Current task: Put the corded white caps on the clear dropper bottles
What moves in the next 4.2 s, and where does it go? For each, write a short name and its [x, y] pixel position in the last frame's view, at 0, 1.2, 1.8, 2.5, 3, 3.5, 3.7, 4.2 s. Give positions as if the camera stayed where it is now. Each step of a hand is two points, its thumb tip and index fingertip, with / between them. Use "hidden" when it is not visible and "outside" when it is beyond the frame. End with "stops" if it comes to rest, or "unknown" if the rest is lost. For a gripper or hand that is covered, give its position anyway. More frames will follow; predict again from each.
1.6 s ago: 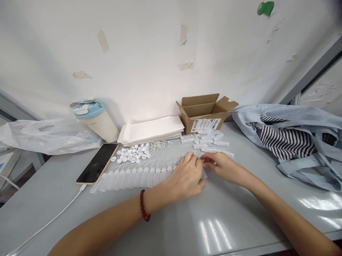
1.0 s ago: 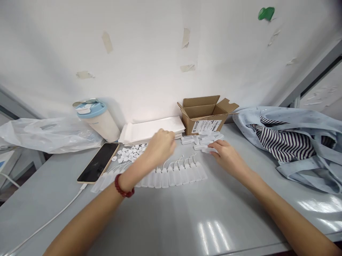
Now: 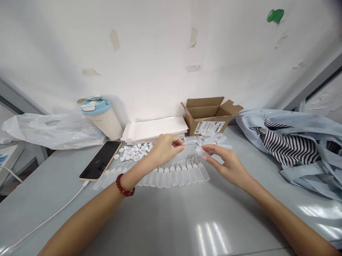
clear dropper bottle: [203, 152] [202, 154] [205, 155] [205, 157] [204, 159] [211, 163] [217, 164] [214, 174]
corded white cap: [180, 145] [200, 149] [203, 147] [205, 147] [204, 149] [209, 150] [212, 151] hidden
left hand: [183, 146]/[184, 149] [198, 155]/[201, 156] [200, 156]/[206, 150] [205, 164]/[210, 152] [208, 166]/[209, 157] [216, 169]/[217, 155] [219, 169]/[218, 159] [214, 178]/[209, 174]
right hand: [205, 156]/[201, 149] [203, 158]/[199, 148] [208, 156]/[202, 143] [209, 155]/[200, 147] [205, 157]/[197, 148] [212, 155]/[201, 150] [216, 156]/[203, 155] [216, 169]/[209, 169]

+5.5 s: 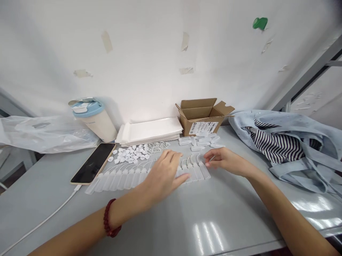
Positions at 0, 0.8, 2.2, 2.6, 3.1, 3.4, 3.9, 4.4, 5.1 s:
clear dropper bottle: hidden [198, 150] [189, 160] [168, 176] [172, 180] [171, 183] [168, 187] [169, 187] [170, 196]
corded white cap: hidden hidden [149, 150] [158, 175] [163, 178] [165, 181] [166, 184] [166, 184] [170, 182]
left hand: [187, 174]/[185, 158] [149, 157]/[155, 157] [156, 151]/[159, 149] [157, 171]/[161, 173] [162, 179]/[163, 178] [164, 182]/[167, 184] [165, 186]/[167, 188] [166, 186]/[167, 188] [176, 211]/[172, 182]
right hand: [206, 163]/[204, 161] [202, 151]/[192, 149] [189, 163]/[188, 157] [168, 180]/[167, 173] [173, 184]/[169, 177] [173, 188]/[166, 175] [172, 194]/[159, 184] [172, 193]/[160, 183] [171, 184]/[162, 178]

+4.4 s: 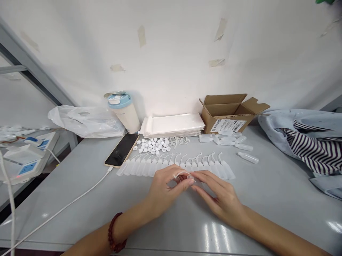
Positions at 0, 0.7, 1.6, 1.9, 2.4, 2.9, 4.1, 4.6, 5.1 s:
clear dropper bottle: [196, 180] [199, 189] [161, 200] [154, 199] [148, 199] [141, 195] [140, 200] [136, 200] [141, 196]
corded white cap: [191, 177] [198, 175] [162, 186] [156, 184] [153, 184] [149, 184] [148, 187] [141, 186] [145, 184]
left hand: [192, 179]/[192, 181] [204, 204]/[203, 175] [160, 206]/[167, 190] [154, 206]/[161, 190] [148, 204]/[158, 188] [141, 204]/[153, 187] [133, 206]/[150, 192] [130, 208]/[145, 188] [138, 203]/[147, 183]
right hand: [198, 186]/[189, 175] [199, 178]/[189, 171] [199, 173]/[195, 176] [205, 167]/[203, 174] [214, 157]/[212, 164] [221, 149]/[219, 156] [219, 150]/[218, 158] stops

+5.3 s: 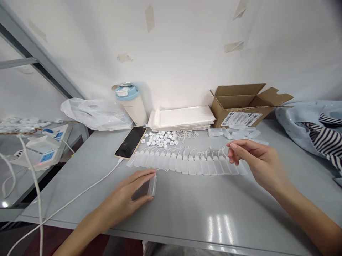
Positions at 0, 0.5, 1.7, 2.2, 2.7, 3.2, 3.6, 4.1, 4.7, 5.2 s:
clear dropper bottle: hidden hidden [224, 134] [224, 134] [230, 137] [235, 143] [230, 152] [211, 161] [202, 176] [206, 176]
corded white cap: hidden hidden hidden [172, 118] [173, 121] [174, 125] [174, 129] [190, 144] [198, 168] [203, 172]
left hand: [150, 194]/[157, 175] [149, 197]/[157, 178] [180, 136]/[181, 141] [176, 120]/[177, 120] [174, 120]/[175, 119] [174, 125]/[176, 124] [174, 128]/[174, 128] [189, 147]/[192, 146] [189, 175]/[201, 171] [191, 185]/[209, 181]
right hand: [231, 144]/[229, 152] [234, 141]/[231, 148] [228, 139]/[216, 136] [224, 139]/[215, 139] [226, 137]/[219, 137] [228, 142]/[224, 139] [222, 152]/[217, 146] [211, 167]/[204, 157] [203, 182]/[198, 166] [204, 178]/[200, 168]

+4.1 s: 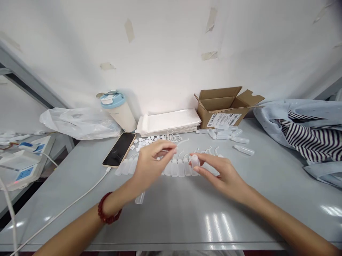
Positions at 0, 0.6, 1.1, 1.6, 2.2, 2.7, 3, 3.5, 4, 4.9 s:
clear dropper bottle: [196, 162] [188, 178] [191, 177] [189, 183] [152, 199] [147, 198] [146, 199] [146, 198] [146, 198] [143, 199]
corded white cap: [175, 147] [184, 171] [188, 173] [188, 169] [154, 185] [151, 184] [150, 184] [150, 183] [150, 184] [145, 187]
left hand: [174, 151]/[177, 149] [175, 178]/[185, 172] [178, 187]/[192, 181] [189, 193]/[191, 174] [150, 206]/[155, 185] [144, 203]/[154, 188] [143, 204]/[153, 189] [143, 208]/[153, 189] [142, 206]/[153, 190] [138, 194]/[144, 177]
right hand: [196, 167]/[190, 159] [189, 183]/[183, 168] [190, 179]/[186, 170] [190, 175]/[190, 172] [190, 177]/[186, 175] [191, 173]/[190, 178] [194, 170]/[192, 176] [195, 167]/[195, 176] [195, 167]/[196, 176] [204, 157]/[203, 165]

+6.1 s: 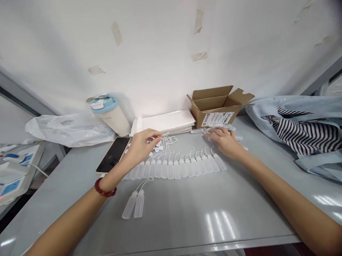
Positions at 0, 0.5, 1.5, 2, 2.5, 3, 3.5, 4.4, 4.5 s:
clear dropper bottle: [214, 133] [213, 133] [181, 179] [184, 181] [179, 183] [178, 187] [149, 202] [142, 206] [142, 206]
corded white cap: [159, 136] [154, 156] [175, 178] [180, 179] [179, 172] [181, 172] [153, 186] [147, 192] [147, 192]
left hand: [162, 137]/[164, 138] [156, 157]/[155, 159] [174, 177]/[177, 178] [181, 184]/[182, 179] [170, 174]/[171, 164] [182, 194]/[186, 176] [150, 208]/[156, 192] [141, 213]/[151, 198] [141, 213]/[151, 199]
right hand: [221, 141]/[205, 136] [213, 136]/[207, 132] [185, 184]/[177, 170] [183, 190]/[182, 179] [183, 184]/[180, 172] [182, 181]/[180, 175] [191, 169]/[185, 165] stops

